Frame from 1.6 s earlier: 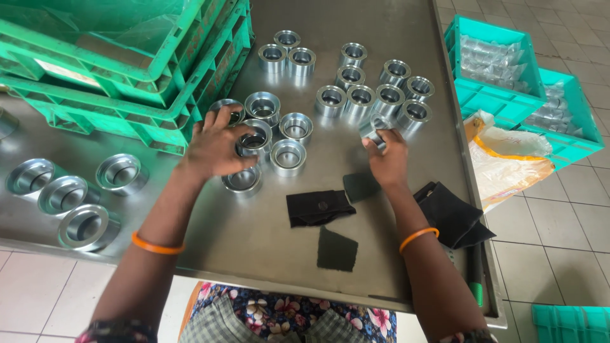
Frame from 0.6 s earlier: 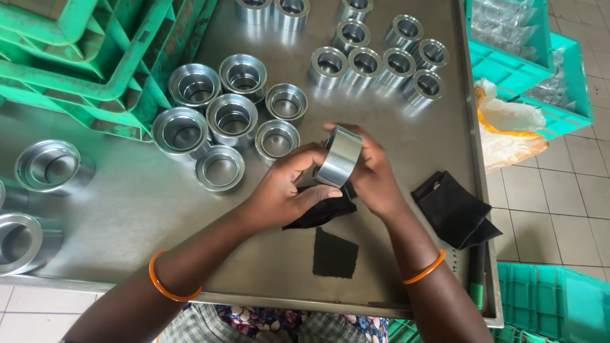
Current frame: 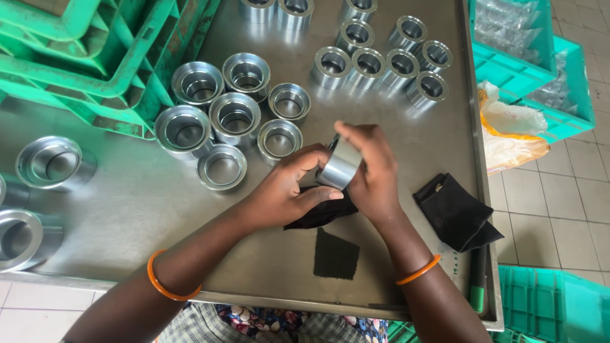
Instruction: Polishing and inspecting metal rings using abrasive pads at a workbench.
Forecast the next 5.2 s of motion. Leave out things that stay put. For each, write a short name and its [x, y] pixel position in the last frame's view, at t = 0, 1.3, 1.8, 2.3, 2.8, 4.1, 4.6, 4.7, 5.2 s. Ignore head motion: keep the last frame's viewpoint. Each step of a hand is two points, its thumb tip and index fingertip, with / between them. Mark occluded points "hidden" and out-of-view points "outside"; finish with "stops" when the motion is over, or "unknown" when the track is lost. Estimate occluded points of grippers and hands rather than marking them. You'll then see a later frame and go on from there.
shiny metal ring: [339, 163] [327, 160] [306, 151] [310, 152] [288, 150] [302, 94] [288, 90] stops
shiny metal ring: [331, 67] [331, 67] [331, 67] [331, 67] [331, 67] [331, 67] [331, 67] [334, 63] [360, 134]
left hand: [338, 196]/[340, 171] [330, 182]/[334, 166] [287, 115]/[305, 130] [291, 118]/[317, 133] [253, 103]/[311, 105] [299, 115]/[316, 75] [336, 80]/[333, 59] [324, 95]/[327, 79] [357, 163]/[359, 150]
right hand: [342, 153]/[341, 124] [348, 150]/[338, 122] [343, 140]/[331, 117] [316, 172]/[329, 124] [323, 171]/[321, 137] [358, 147]/[358, 130] [356, 150]/[356, 135] [358, 147]/[358, 133] [366, 143]/[360, 113]

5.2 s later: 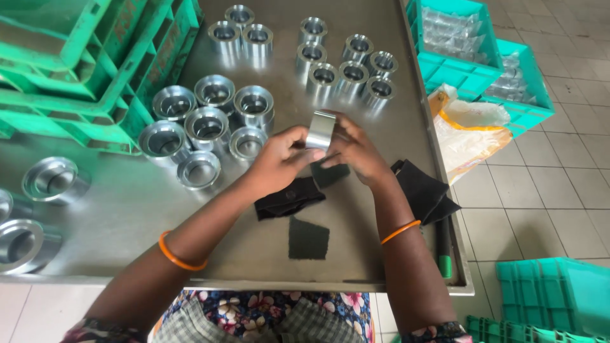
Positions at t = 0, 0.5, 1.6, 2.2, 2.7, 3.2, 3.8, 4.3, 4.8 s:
shiny metal ring: [321, 131] [311, 154] [289, 155] [308, 182] [325, 188] [327, 190] [324, 189] [322, 189] [325, 193]
dark green abrasive pad: [330, 173] [330, 173] [330, 173] [322, 169] [316, 165] [307, 167] hidden hidden hidden
left hand: [320, 155]/[321, 145] [309, 181]/[306, 163] [300, 183]/[296, 148] [307, 209]/[314, 182] [325, 210]/[323, 196] [326, 211]/[325, 197] [319, 210]/[319, 197] [324, 210]/[324, 193] [320, 218]/[323, 205]
right hand: [329, 140]/[323, 117] [310, 162]/[300, 153] [297, 169]/[289, 176] [312, 149]/[315, 146] [314, 144]/[304, 150] [312, 134]/[295, 139] [254, 180]/[251, 154] [277, 149]/[270, 137] [309, 142]/[289, 144]

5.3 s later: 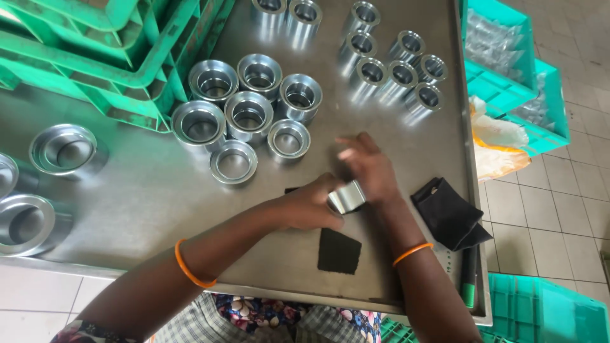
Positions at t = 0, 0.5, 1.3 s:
shiny metal ring: [347, 197] [329, 149] [348, 166]
left hand: [338, 223]/[344, 187] [343, 186]/[350, 143] [352, 204]/[342, 174]
right hand: [347, 162]/[343, 154] [345, 154]/[327, 151] [346, 161]/[348, 139]

